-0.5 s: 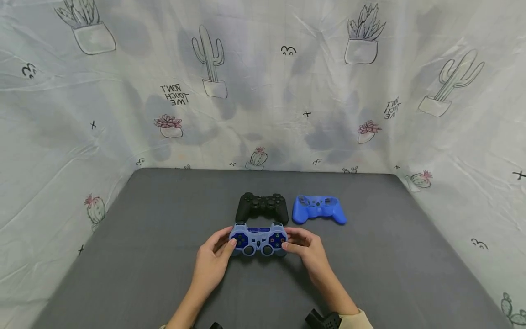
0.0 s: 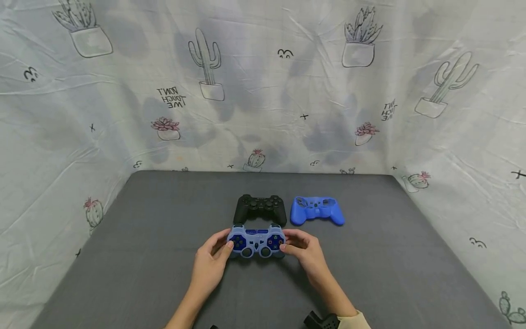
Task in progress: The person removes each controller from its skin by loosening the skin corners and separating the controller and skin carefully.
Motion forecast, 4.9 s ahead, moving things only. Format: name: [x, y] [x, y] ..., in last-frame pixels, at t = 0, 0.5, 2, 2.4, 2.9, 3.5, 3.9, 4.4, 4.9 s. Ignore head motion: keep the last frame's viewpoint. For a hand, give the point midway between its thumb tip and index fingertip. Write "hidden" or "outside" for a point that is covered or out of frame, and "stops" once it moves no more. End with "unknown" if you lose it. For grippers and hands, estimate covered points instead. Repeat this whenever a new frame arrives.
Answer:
left hand: [228, 238] [231, 237] [253, 243] [252, 240] [254, 241] [257, 246] stops
right hand: [279, 241] [278, 240] [269, 249] [269, 244] [266, 246] [265, 244] [266, 240] [276, 233] [284, 234]

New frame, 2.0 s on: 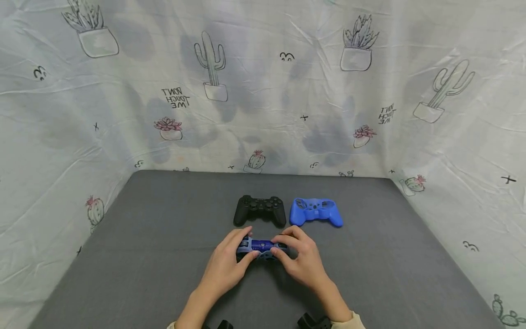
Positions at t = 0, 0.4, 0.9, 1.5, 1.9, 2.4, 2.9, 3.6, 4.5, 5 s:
right hand: [268, 249] [268, 244] [266, 246] [265, 244] [266, 240] [276, 233] [283, 234] [293, 246] [287, 251] [284, 247]

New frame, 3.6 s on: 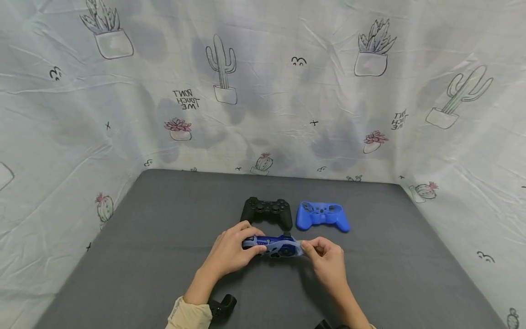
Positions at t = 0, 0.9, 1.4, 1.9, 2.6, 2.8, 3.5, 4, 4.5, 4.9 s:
right hand: [300, 248] [293, 253] [291, 249] [278, 241] [277, 246] [277, 248] [278, 251] [275, 248] stops

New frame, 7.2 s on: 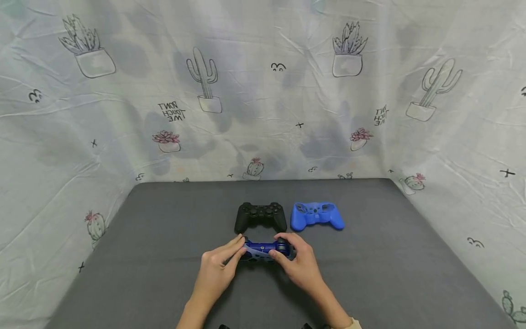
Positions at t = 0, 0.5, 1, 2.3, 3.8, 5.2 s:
left hand: [241, 247] [231, 251] [235, 249] [238, 244] [246, 250] [242, 251]
right hand: [269, 247] [272, 243] [274, 241] [273, 243] [283, 246] [283, 254]

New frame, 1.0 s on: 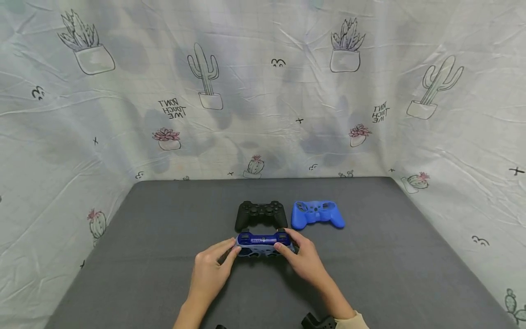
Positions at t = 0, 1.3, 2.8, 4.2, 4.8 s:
left hand: [236, 247] [239, 243] [247, 248] [243, 249] [244, 253]
right hand: [275, 239] [274, 241] [284, 244] [284, 252] [287, 257]

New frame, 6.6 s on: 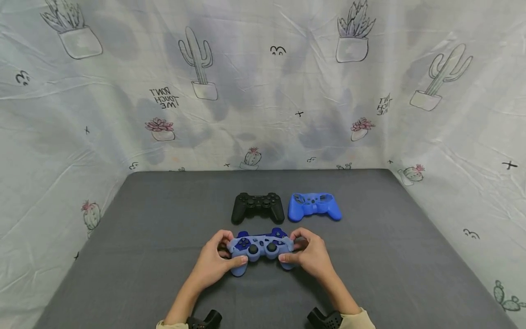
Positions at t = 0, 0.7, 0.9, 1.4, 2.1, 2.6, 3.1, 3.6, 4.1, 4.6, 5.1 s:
left hand: [237, 252] [240, 249] [240, 252] [239, 257] [239, 253] [243, 247] [249, 252] [251, 251] [254, 249] stops
right hand: [283, 251] [283, 251] [282, 252] [282, 252] [283, 251] [283, 250] [278, 249] [265, 247] [267, 243] [268, 243] [267, 250]

